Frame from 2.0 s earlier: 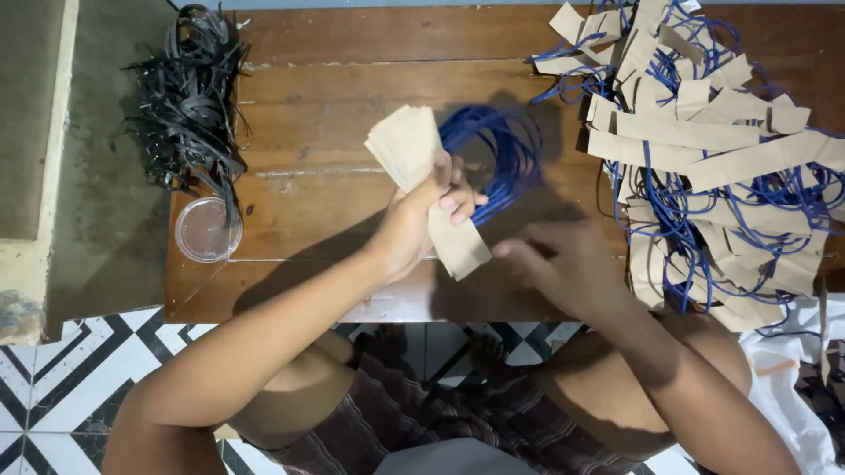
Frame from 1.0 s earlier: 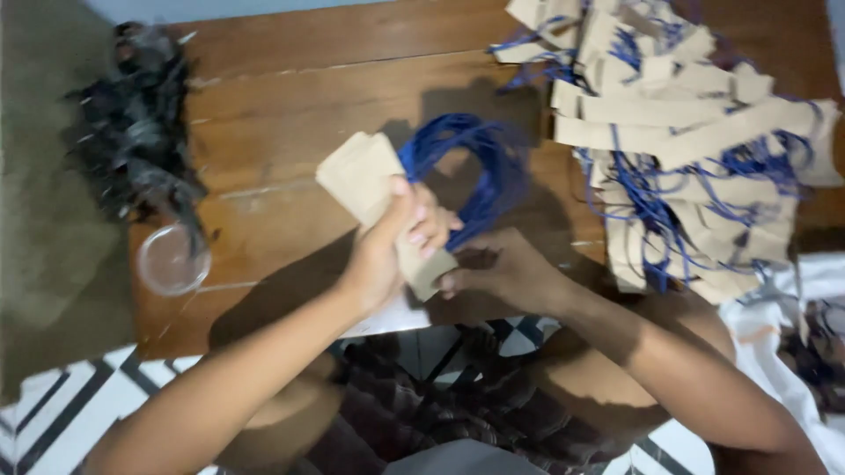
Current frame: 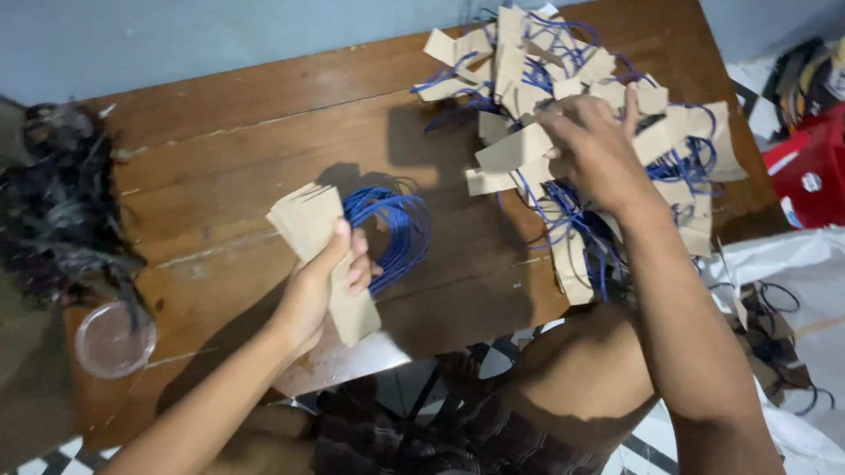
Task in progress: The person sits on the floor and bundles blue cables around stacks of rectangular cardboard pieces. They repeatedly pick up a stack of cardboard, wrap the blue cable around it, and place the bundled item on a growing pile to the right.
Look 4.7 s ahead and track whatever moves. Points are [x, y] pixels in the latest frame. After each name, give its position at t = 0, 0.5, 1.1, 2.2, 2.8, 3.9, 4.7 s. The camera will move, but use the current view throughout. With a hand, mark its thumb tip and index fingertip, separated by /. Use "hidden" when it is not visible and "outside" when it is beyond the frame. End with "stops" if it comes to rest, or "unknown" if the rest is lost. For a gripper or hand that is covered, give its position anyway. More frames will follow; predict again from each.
bundle of cardboard strips with blue cord loops: [338, 253] [366, 265] [408, 264] [416, 273] [387, 294] [369, 296] [402, 303]
long cardboard strip with blue cord: [526, 145] [404, 274] [412, 294] [422, 311] [345, 343] [255, 368] [373, 354]
left hand: [343, 224]/[359, 250] [389, 247]/[414, 243] [447, 333]/[438, 249] [466, 332]/[438, 274] [414, 327]/[436, 296] [352, 335]/[414, 301] [437, 389]/[436, 352]
right hand: [553, 162]/[530, 122] [456, 260]/[405, 259] [439, 296]/[446, 218] [419, 321]/[428, 242] [451, 274]/[444, 224] [468, 269]/[455, 212] [445, 278]/[422, 244]

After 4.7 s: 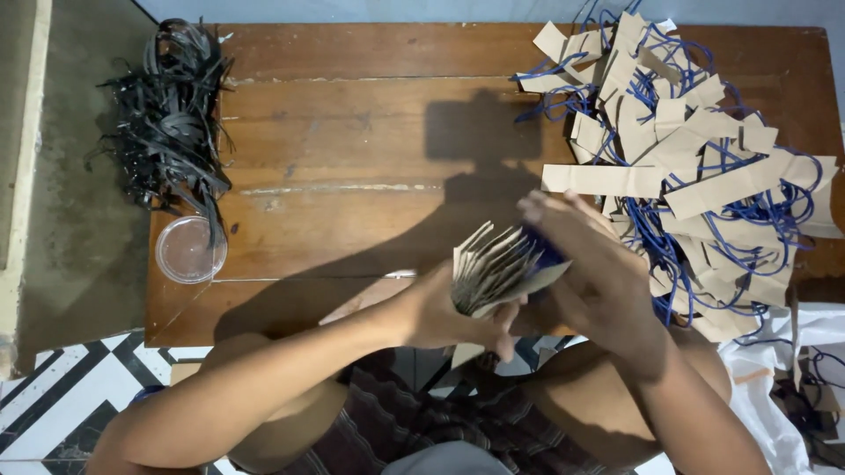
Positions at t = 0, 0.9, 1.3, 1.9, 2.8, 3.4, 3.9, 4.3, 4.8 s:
bundle of cardboard strips with blue cord loops: [491, 270] [480, 251] [494, 251] [446, 240] [479, 242] [492, 244] [470, 228] [447, 223] [442, 214]
long cardboard strip with blue cord: [512, 297] [500, 299] [497, 299] [441, 243] [498, 254] [510, 253] [471, 267] [577, 210] [558, 233]
left hand: [512, 357]/[509, 325] [501, 254]/[471, 289] [527, 303]/[515, 300] [453, 234]/[483, 229] [514, 303]/[508, 227] [514, 298]/[516, 251] [481, 249]/[507, 256] [450, 202]/[480, 222] [452, 204]/[473, 213]
right hand: [537, 257]/[527, 218] [509, 259]/[528, 198] [505, 260]/[541, 191] [483, 300]/[488, 271] [470, 285]/[498, 214] [475, 270]/[493, 212] [527, 217]/[531, 206] [671, 166]/[691, 154] [630, 162]/[633, 151]

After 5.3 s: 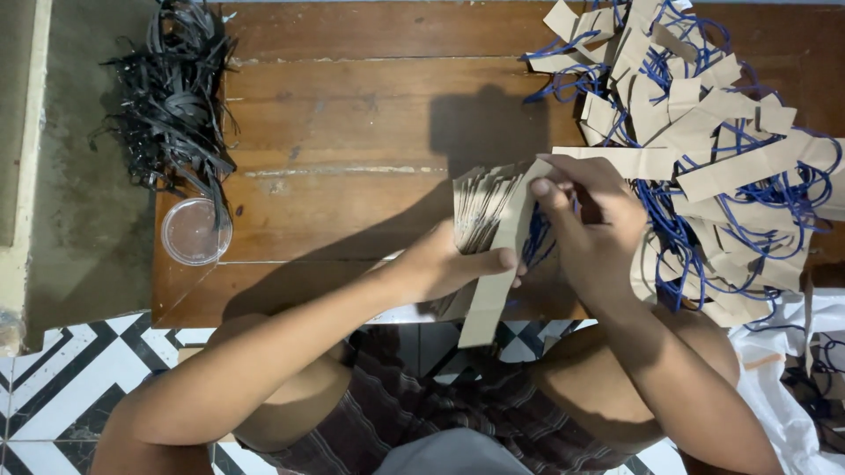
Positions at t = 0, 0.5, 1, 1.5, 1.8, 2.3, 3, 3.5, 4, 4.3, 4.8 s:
bundle of cardboard strips with blue cord loops: [483, 222] [457, 206] [477, 245] [490, 262] [490, 226] [500, 204] [660, 134] [726, 133] [617, 158] [523, 200] [485, 219]
long cardboard strip with blue cord: [504, 251] [665, 166] [507, 182] [496, 233] [485, 187] [487, 155] [594, 101] [559, 81] [540, 86] stops
left hand: [521, 234]/[510, 236] [469, 223]/[476, 224] [452, 209]/[481, 216] [445, 259]/[457, 253] [454, 251]/[468, 205] [481, 234]/[474, 201] [624, 186]/[625, 130] [599, 99]/[575, 47] [588, 252]/[609, 101] [504, 259]/[523, 156] [477, 277]/[490, 207]
right hand: [535, 180]/[547, 158] [788, 129]/[786, 131] [563, 215]/[558, 227] [554, 240]/[531, 244] [523, 254]/[545, 168] [466, 249]/[547, 154] [684, 139]/[708, 88] [772, 119]/[819, 68] [645, 158]/[674, 115] [524, 222]/[540, 152] [470, 254]/[506, 163]

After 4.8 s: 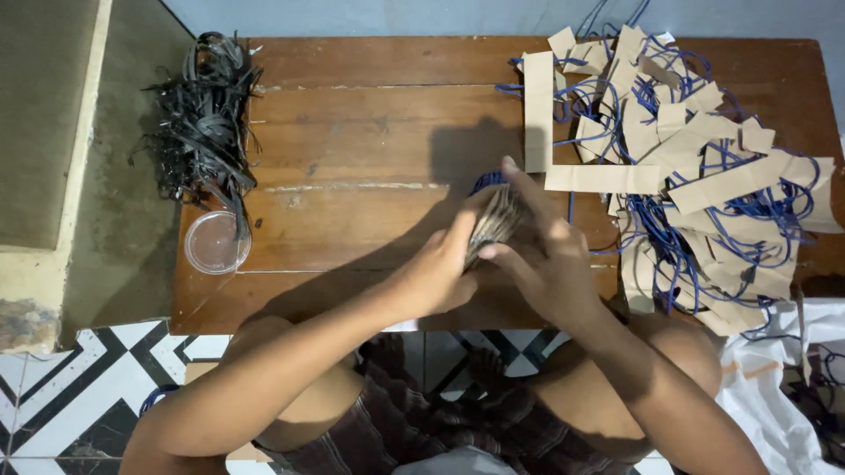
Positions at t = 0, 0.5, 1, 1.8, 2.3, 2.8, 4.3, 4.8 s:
bundle of cardboard strips with blue cord loops: [492, 222] [490, 220] [492, 224] [492, 221] [494, 219] [461, 222] [439, 212] [430, 208]
left hand: [485, 277]/[496, 212] [489, 275]/[499, 198] [501, 266]/[504, 190] [482, 270]/[484, 197] [496, 251]/[500, 191] [477, 195]/[470, 213] [450, 187]/[451, 212] [441, 188]/[444, 193]
right hand: [479, 253]/[511, 170] [476, 244]/[492, 188] [477, 241]/[491, 177] [482, 230]/[497, 179] [485, 224]/[494, 178] [550, 197]/[548, 164] [698, 142]/[718, 117] [563, 274]/[559, 244]

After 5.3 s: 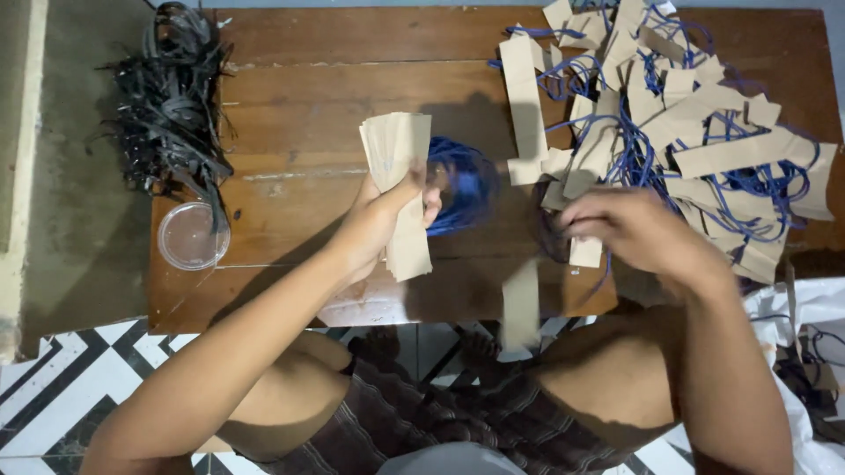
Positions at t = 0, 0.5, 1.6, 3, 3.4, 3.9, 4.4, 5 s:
bundle of cardboard strips with blue cord loops: [409, 191] [431, 205] [437, 199] [443, 201] [458, 217] [506, 231] [510, 241] [518, 218]
folded cardboard strip with blue cord: [522, 306] [500, 213] [501, 202] [628, 215] [472, 212] hidden hidden hidden
left hand: [430, 172]/[421, 177] [472, 220]/[450, 151] [467, 184]/[454, 159] [471, 193]/[453, 158] [489, 191]/[505, 204] [541, 273]/[517, 202] [510, 278]/[510, 180] [501, 281]/[527, 175]
right hand: [573, 236]/[561, 225] [595, 200]/[599, 198] [521, 257]/[533, 250] [634, 194]/[621, 186] [488, 249]/[460, 241] [530, 239]/[518, 174] [535, 208]/[535, 196] [520, 220]/[529, 166]

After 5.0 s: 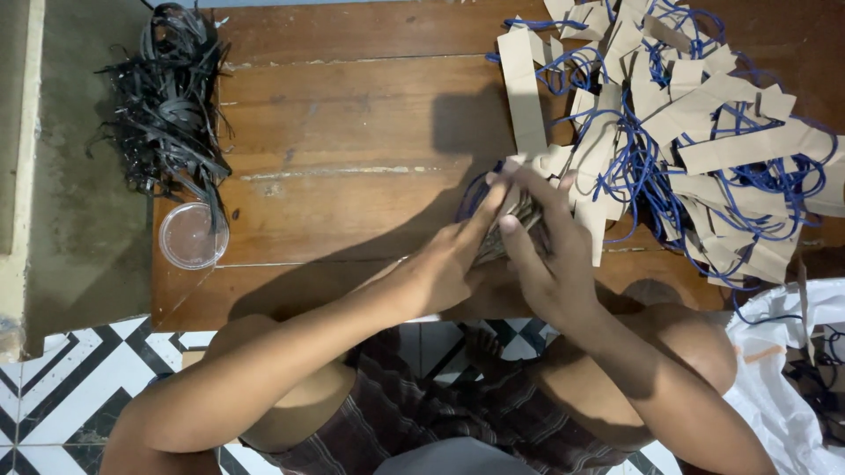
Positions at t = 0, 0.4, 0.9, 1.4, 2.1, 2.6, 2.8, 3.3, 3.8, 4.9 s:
bundle of cardboard strips with blue cord loops: [506, 222] [501, 224] [428, 180] [401, 174] [427, 191] [445, 196] [460, 208] [452, 200] [423, 186] [449, 179]
cardboard strip with blue cord: hidden hidden [591, 157] [569, 131] [622, 142] [640, 153] [517, 178] [484, 214] [443, 206] hidden
left hand: [491, 285]/[514, 177] [511, 278]/[513, 183] [437, 175]/[432, 159] [414, 153]/[411, 144] [448, 180]/[437, 172] [467, 196]/[456, 180] [483, 199]/[477, 175] [461, 190]/[452, 162] [429, 161]/[447, 143] [477, 229]/[454, 172]
right hand: [506, 224]/[516, 169] [504, 217]/[503, 160] [569, 214]/[572, 218] [558, 179]/[547, 159] [660, 102]/[643, 129] [635, 145]/[610, 150] [521, 184]/[526, 153] [465, 223]/[482, 184] [447, 259]/[451, 215] [475, 270]/[511, 193]

